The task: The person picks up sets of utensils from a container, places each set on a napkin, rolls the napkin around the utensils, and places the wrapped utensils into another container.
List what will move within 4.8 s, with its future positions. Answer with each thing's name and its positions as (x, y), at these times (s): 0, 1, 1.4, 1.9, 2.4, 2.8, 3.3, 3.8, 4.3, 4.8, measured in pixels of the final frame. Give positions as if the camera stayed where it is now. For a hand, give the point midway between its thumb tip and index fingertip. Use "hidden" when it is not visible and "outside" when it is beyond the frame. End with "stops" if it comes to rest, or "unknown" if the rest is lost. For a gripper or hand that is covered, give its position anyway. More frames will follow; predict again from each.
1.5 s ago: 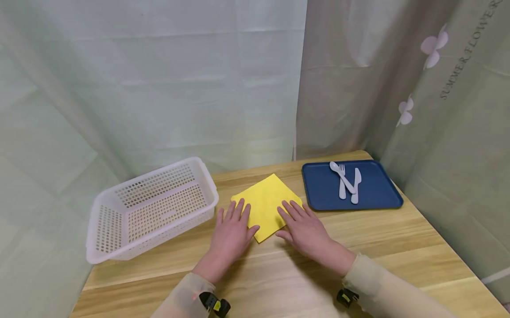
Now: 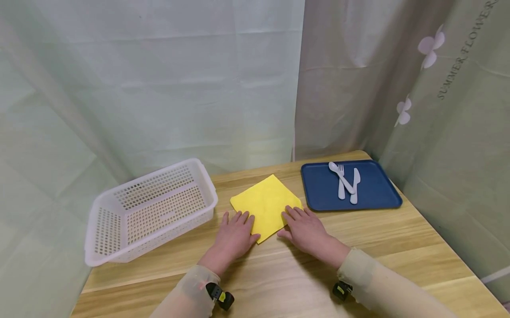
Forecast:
yellow napkin: (266, 207) (266, 210) (266, 212) (266, 216) (266, 217) (266, 217) (266, 219) (266, 222) (266, 226) (267, 230)
left hand: (248, 227) (248, 233) (248, 237) (249, 243) (247, 231) (241, 231) (242, 234) (242, 238) (242, 243) (243, 247)
right hand: (273, 225) (275, 225) (276, 226) (277, 229) (270, 222) (271, 226) (272, 229) (272, 232) (274, 235) (275, 239)

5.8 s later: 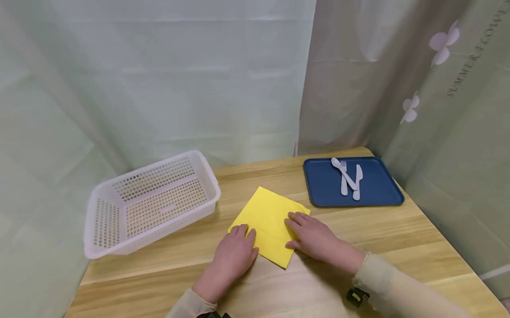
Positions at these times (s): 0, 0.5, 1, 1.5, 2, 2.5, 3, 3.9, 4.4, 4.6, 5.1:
right hand: (278, 234) (282, 226) (294, 210) (307, 195) (317, 186) (327, 180) (335, 180) stops

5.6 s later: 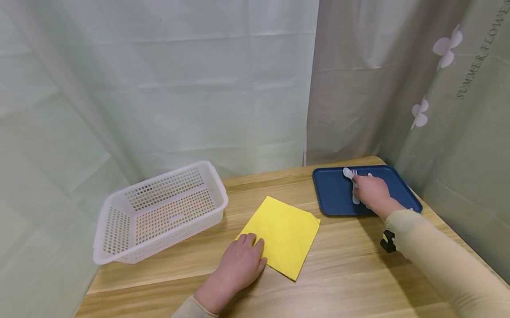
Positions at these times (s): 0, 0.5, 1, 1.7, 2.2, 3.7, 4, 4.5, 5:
white plastic spoon: (351, 177) (350, 178) (346, 179) (334, 183) (327, 188) (303, 199) (297, 200) (290, 205) (284, 208)
right hand: (347, 186) (344, 186) (340, 187) (328, 189) (321, 195) (300, 207) (294, 209) (287, 214) (281, 217)

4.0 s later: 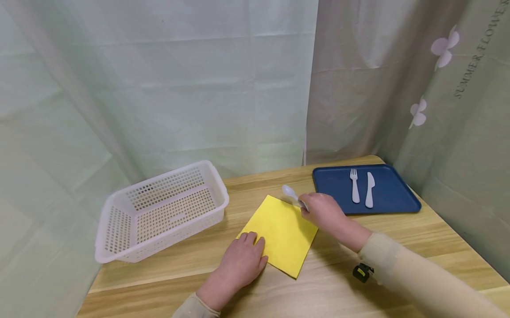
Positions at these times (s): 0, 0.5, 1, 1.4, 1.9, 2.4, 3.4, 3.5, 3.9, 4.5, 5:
white plastic spoon: (297, 199) (291, 203) (284, 206) (279, 211) (278, 212) (276, 212) (277, 215) (277, 215) (277, 217) (275, 218) (273, 218)
right hand: (294, 208) (288, 212) (282, 215) (278, 219) (277, 221) (275, 221) (278, 223) (278, 224) (277, 229) (273, 231) (271, 231)

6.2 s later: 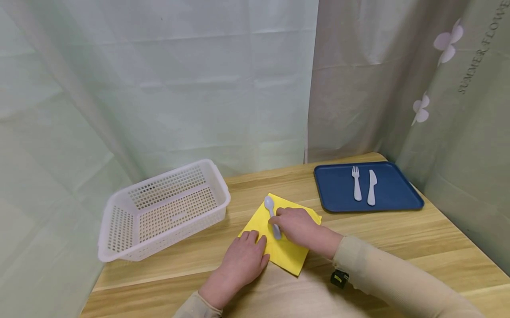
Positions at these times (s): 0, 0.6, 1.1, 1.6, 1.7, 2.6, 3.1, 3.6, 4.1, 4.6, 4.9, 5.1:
right hand: (269, 229) (270, 225) (273, 222) (277, 217) (278, 215) (287, 206) (294, 202) (302, 199) (307, 197) (313, 194) (317, 192) (320, 191)

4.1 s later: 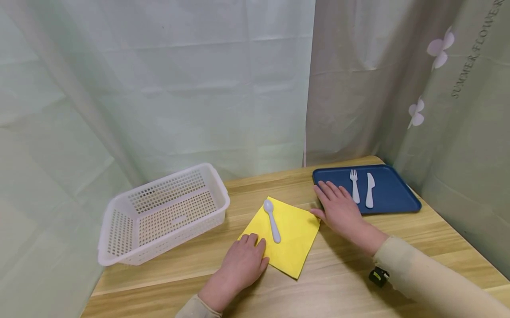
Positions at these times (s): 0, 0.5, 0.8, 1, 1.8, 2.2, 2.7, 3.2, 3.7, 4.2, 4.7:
right hand: (306, 199) (311, 197) (316, 195) (319, 194) (328, 190) (333, 189) (336, 189) (337, 191) (337, 192) (339, 195) (343, 195)

